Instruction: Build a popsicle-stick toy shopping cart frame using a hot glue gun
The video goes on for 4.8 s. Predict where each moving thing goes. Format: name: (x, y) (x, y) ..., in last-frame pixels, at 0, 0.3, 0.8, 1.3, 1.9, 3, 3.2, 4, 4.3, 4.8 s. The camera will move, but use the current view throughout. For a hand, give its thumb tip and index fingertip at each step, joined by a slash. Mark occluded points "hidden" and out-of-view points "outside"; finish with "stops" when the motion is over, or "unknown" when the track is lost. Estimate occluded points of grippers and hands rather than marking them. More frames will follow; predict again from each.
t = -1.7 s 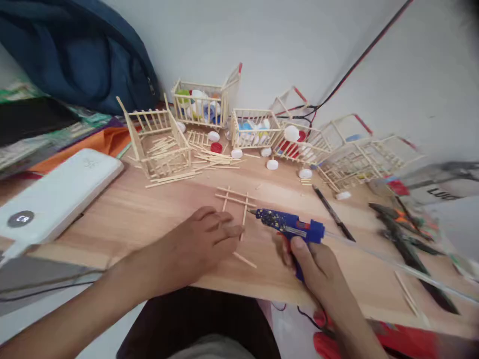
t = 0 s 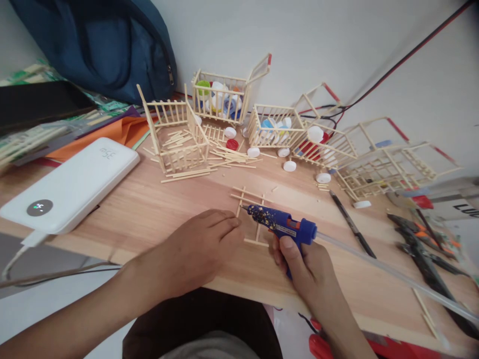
blue hot glue gun: (284, 224) (285, 224) (284, 223) (285, 223) (285, 223) (377, 231) (382, 241) (410, 264) (393, 259) (396, 257)
thin wooden stick: (250, 241) (250, 241) (250, 241) (249, 241) (250, 241) (250, 240) (251, 240) (252, 226) (257, 226) (256, 228)
left hand: (228, 243)/(243, 237) (230, 243)/(241, 237) (229, 241)/(241, 237) (230, 242)/(241, 237) (230, 241)/(242, 236) (230, 239)/(242, 231) (231, 238)/(244, 231) (235, 229)/(242, 230) (237, 228)/(243, 228) (239, 231)/(243, 228)
right hand: (280, 237)/(278, 259) (281, 236)/(282, 264) (280, 236)/(283, 266) (280, 235)/(282, 262) (280, 236)/(282, 263) (353, 249)/(349, 231) (369, 260)/(373, 244) (414, 285)/(419, 273) (404, 274)/(401, 259) unknown

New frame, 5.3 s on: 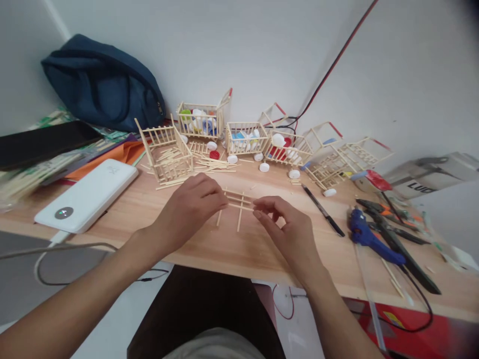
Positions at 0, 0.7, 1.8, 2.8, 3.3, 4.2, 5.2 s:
left hand: (226, 202)/(226, 206) (213, 194)/(215, 198) (212, 198)/(212, 203) (208, 197)/(211, 203) (207, 197)/(211, 203) (219, 202)/(226, 201) (222, 209)/(224, 209)
right hand: (257, 212)/(254, 207) (255, 211)/(253, 212) (253, 209)/(251, 210) (255, 208)/(251, 210) (254, 209)/(252, 209) (257, 211)/(251, 198) (246, 217)/(240, 204)

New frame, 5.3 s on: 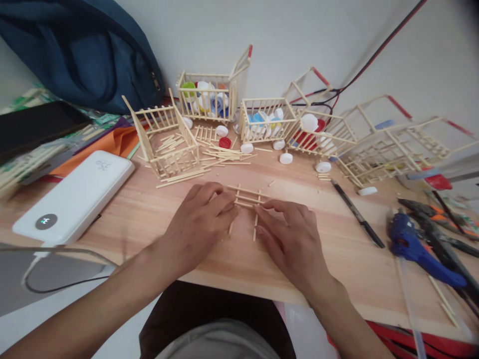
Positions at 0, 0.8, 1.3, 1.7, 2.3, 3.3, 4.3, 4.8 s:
left hand: (235, 216)/(237, 213) (235, 214)/(238, 208) (234, 217)/(247, 204) (234, 218)/(245, 206) (236, 221)/(250, 197) (235, 223)/(249, 203) (228, 219)/(239, 209) (229, 217)/(242, 205)
right hand: (262, 225)/(255, 208) (261, 225)/(256, 204) (246, 239)/(246, 203) (245, 239)/(246, 203) (245, 235)/(249, 193) (242, 245)/(244, 203) (259, 237)/(254, 212) (264, 235)/(257, 208)

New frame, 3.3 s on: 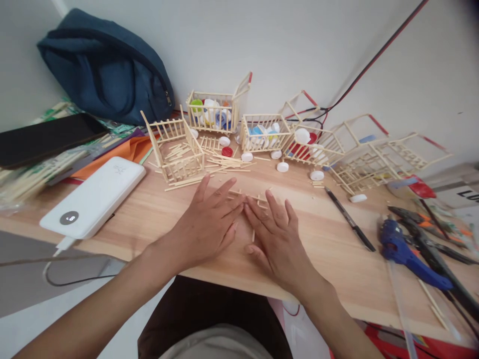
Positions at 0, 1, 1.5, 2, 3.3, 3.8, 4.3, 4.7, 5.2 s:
blue hot glue gun: (398, 246) (398, 246) (398, 246) (398, 246) (395, 243) (396, 244) outside outside (409, 219)
thin wooden stick: (185, 184) (185, 184) (185, 184) (196, 179) (184, 196) (185, 198) (185, 199) (178, 201) (178, 201)
left hand: (237, 224)/(249, 206) (230, 220)/(240, 211) (231, 217)/(242, 207) (179, 194)/(187, 200) (178, 201)/(178, 199) (176, 202)/(178, 199) (176, 201)/(178, 198) (191, 220)/(201, 213) (228, 248)/(235, 239)
right hand: (243, 245)/(245, 206) (258, 236)/(254, 214) (263, 234)/(257, 210) (304, 225)/(286, 203) (399, 263)/(404, 244) (411, 262)/(408, 246) outside/(472, 265) (463, 286)/(436, 250) (368, 238)/(347, 215)

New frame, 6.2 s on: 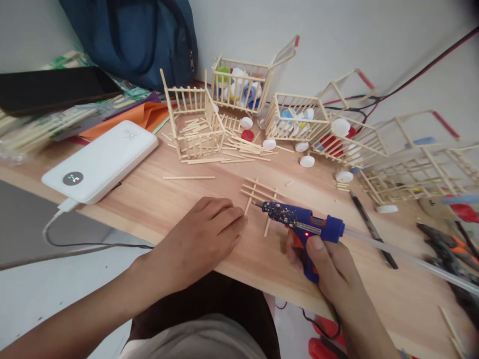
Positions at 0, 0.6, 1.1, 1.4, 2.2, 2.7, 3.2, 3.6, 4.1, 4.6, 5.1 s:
blue hot glue gun: (303, 221) (299, 218) (298, 219) (299, 218) (298, 220) (299, 221) (309, 220) (301, 221) (298, 220) (311, 229) (324, 238)
right hand: (308, 236)/(291, 256) (300, 235)/(289, 258) (299, 234)/(291, 259) (300, 233)/(292, 260) (300, 235)/(300, 266) (301, 236)/(301, 267) (314, 235)/(306, 269) (303, 235)/(298, 265) (301, 236)/(299, 266) unknown

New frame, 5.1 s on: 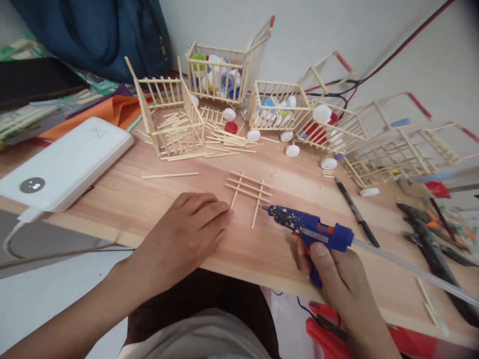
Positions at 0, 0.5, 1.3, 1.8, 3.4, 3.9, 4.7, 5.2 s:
blue hot glue gun: (309, 226) (311, 228) (316, 228) (317, 229) hidden outside outside outside
thin wooden stick: (170, 175) (170, 175) (170, 175) (170, 175) (170, 175) (178, 176) (192, 180) (256, 210)
left hand: (225, 229)/(236, 217) (225, 230)/(236, 217) (225, 230)/(237, 216) (225, 229)/(235, 216) (223, 230)/(237, 219) (186, 192)/(198, 182) (173, 179)/(176, 182) (233, 198)/(236, 206)
right hand: (310, 245)/(307, 274) (310, 243)/(309, 274) (310, 244)/(310, 274) (309, 243)/(310, 273) (345, 263)/(339, 240) (424, 270)/(435, 265) (418, 273)/(417, 256) unknown

